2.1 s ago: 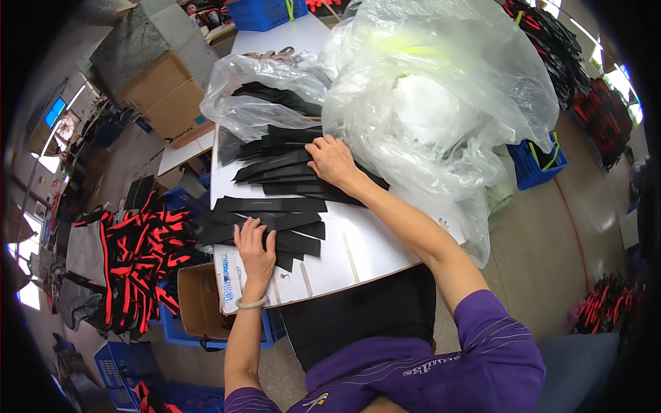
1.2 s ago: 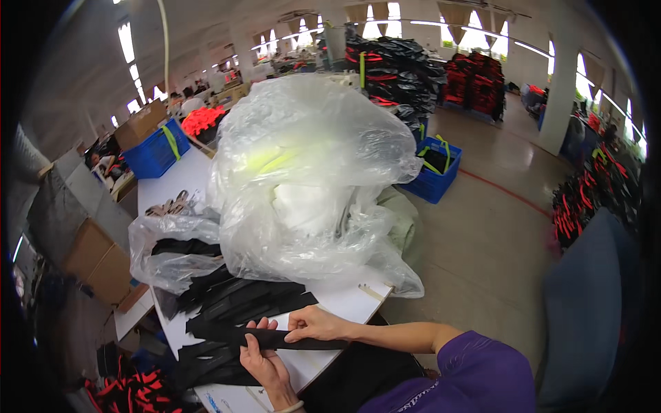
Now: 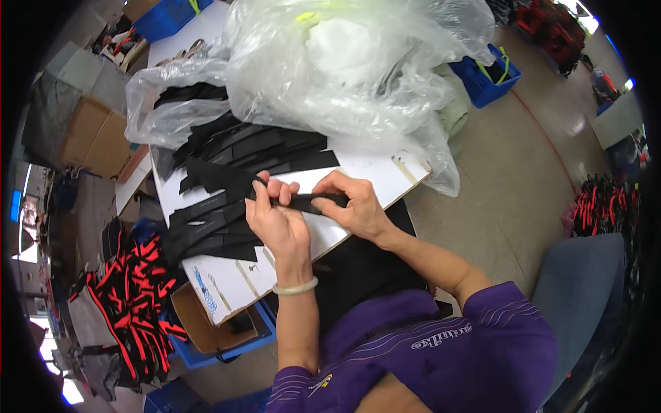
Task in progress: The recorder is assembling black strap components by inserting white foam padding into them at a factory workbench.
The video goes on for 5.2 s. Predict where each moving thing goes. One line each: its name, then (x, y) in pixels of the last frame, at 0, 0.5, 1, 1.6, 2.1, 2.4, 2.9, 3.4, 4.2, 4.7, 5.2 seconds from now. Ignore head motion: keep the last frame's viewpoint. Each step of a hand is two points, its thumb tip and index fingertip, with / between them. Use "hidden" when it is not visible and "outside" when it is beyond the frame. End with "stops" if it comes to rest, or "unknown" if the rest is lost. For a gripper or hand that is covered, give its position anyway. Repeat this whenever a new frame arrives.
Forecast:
black webbing strap: (277, 194) (278, 191) (288, 213) (262, 217) (250, 242) (246, 247) (246, 244) (247, 245) (242, 247) (247, 245) (249, 244)
white foam padding strip: hidden hidden (346, 61) (277, 198) (279, 218) (273, 223) (273, 222) (291, 238) (281, 243) hidden hidden
left hand: (252, 180)/(263, 174) (266, 173)/(285, 174) (273, 191)/(289, 204) (288, 200)/(280, 190) (267, 222)/(271, 210) (255, 225)/(258, 217) (249, 224)/(257, 221) (203, 233)/(229, 231) (206, 233)/(231, 233) (208, 231)/(233, 231) (208, 235)/(236, 237)
right hand: (317, 204)/(319, 191) (313, 208)/(316, 190) (340, 66)/(337, 61) (292, 193)/(286, 183) (297, 226)/(294, 214) (283, 230)/(275, 214) (286, 233)/(282, 220) (288, 247)/(296, 234) (301, 248)/(296, 237) (295, 259)/(278, 245) (303, 270)/(286, 250)

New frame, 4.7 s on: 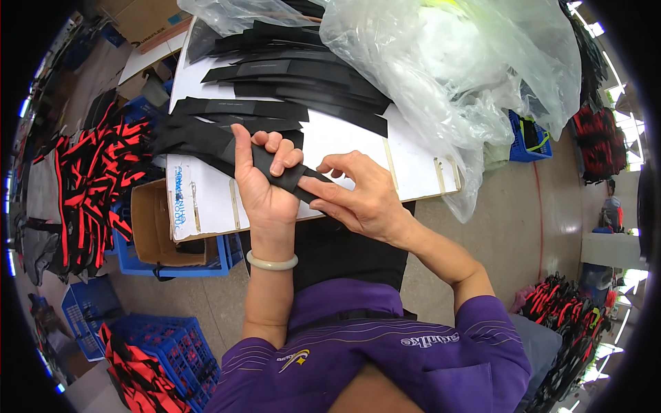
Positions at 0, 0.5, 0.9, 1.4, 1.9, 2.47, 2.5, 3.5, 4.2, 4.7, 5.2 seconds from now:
black webbing strap: (268, 165) (273, 164) (278, 171) (284, 162) (302, 164) (335, 138) (342, 144) (367, 184) stops
left hand: (229, 129)/(258, 142) (236, 131)/(268, 149) (285, 151)/(289, 172) (235, 122)/(268, 136) (314, 146)/(346, 120) (332, 174)/(338, 163) (342, 192)/(342, 179) (364, 211)/(379, 182) (365, 214)/(382, 182) (366, 215)/(384, 183) (377, 208)/(383, 182)
right hand: (315, 205)/(307, 181) (311, 219)/(306, 190) (325, 210)/(322, 198) (329, 213)/(327, 182) (345, 182)/(347, 177) (383, 170)/(389, 162) (385, 169)/(391, 161) (400, 205)/(403, 189) (399, 203)/(403, 188) (401, 202)/(405, 187) (312, 193)/(312, 178)

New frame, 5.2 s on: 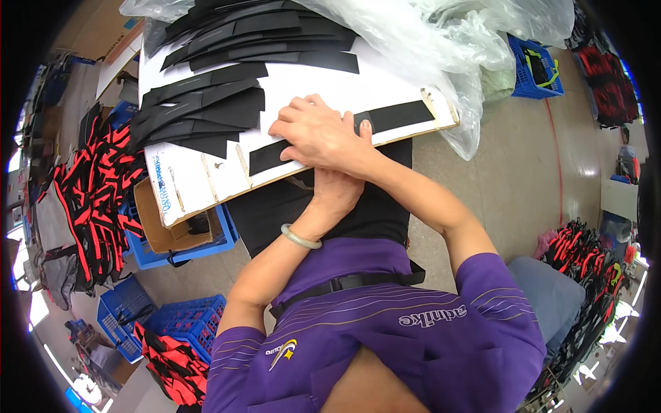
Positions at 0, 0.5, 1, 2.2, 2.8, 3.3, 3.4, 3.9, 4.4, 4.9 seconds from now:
black webbing strap: (339, 131) (342, 131) (340, 127) (331, 135) (202, 81) (198, 100) (197, 99) (186, 93) stops
black webbing strap: hidden hidden hidden hidden (264, 50) (257, 51) (255, 51) (199, 41) (221, 84) (237, 93)
left hand: (363, 153)/(363, 124) (373, 159)/(370, 125) (361, 158)/(360, 126) (372, 156)/(370, 124) (201, 96)/(208, 80) (216, 106)/(208, 90) (214, 108)/(207, 93) (197, 83)/(203, 72) (217, 71)/(236, 56) (222, 69)/(242, 69)
right hand: (286, 150)/(282, 134) (272, 158)/(276, 150) (262, 163)/(267, 154) (267, 151)/(275, 142) (350, 73)/(348, 76) (293, 68)/(296, 59) (281, 61)/(283, 52) (241, 32)/(249, 30) (269, 110)/(280, 106) (283, 115)/(282, 111)

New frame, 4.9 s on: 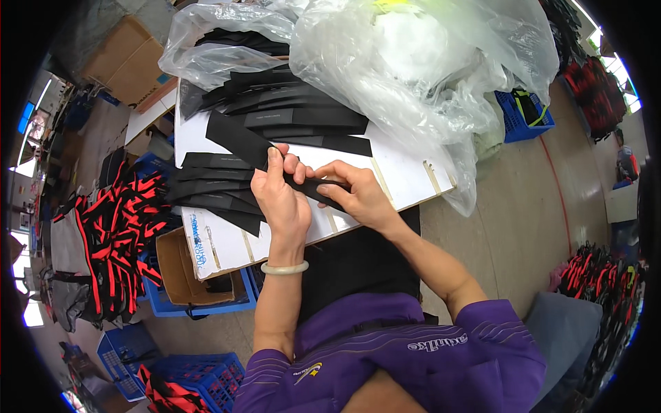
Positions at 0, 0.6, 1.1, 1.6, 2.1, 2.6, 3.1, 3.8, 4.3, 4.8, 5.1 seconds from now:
black webbing strap: (284, 170) (290, 163) (305, 158) (302, 181) (302, 175) (294, 176) (281, 187) (275, 189) (267, 187) (276, 186) (267, 187)
white foam padding strip: hidden hidden hidden (394, 34) (405, 79) (342, 179) (321, 178) (324, 190) (318, 193) (308, 191) (306, 196)
left hand: (270, 148)/(286, 149) (250, 133)/(274, 149) (281, 128)/(303, 148) (274, 148)/(293, 176) (309, 152)/(313, 161) (333, 173)/(330, 154) (301, 167)/(307, 166) (232, 156)/(257, 168) (225, 157)/(250, 172) (232, 154)/(257, 170) (224, 157)/(248, 171)
right hand: (318, 190)/(316, 187) (323, 180)/(331, 167) (324, 184)/(334, 165) (382, 36)/(389, 38) (416, 57)/(417, 62) (326, 172)/(317, 153) (323, 189)/(324, 170) (315, 207)/(325, 190) (330, 207)/(334, 189) (312, 205)/(315, 194) (305, 230)/(297, 198)

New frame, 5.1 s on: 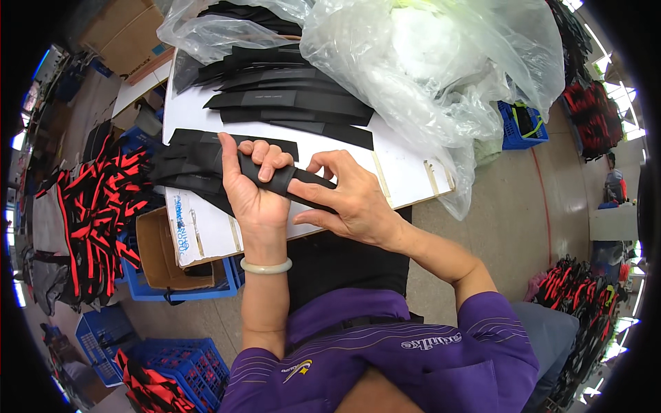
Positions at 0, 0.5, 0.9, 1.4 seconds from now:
black webbing strap: (264, 173) (276, 180) (296, 198) (300, 191)
white foam padding strip: (306, 186) (303, 196) (301, 203) hidden
left hand: (218, 137)/(243, 154) (275, 155)/(285, 183) (348, 191)/(323, 205) (308, 172)/(323, 196)
right hand: (300, 222)/(295, 187) (318, 216)/(314, 202) (330, 231)/(330, 223) (329, 227)/(334, 216)

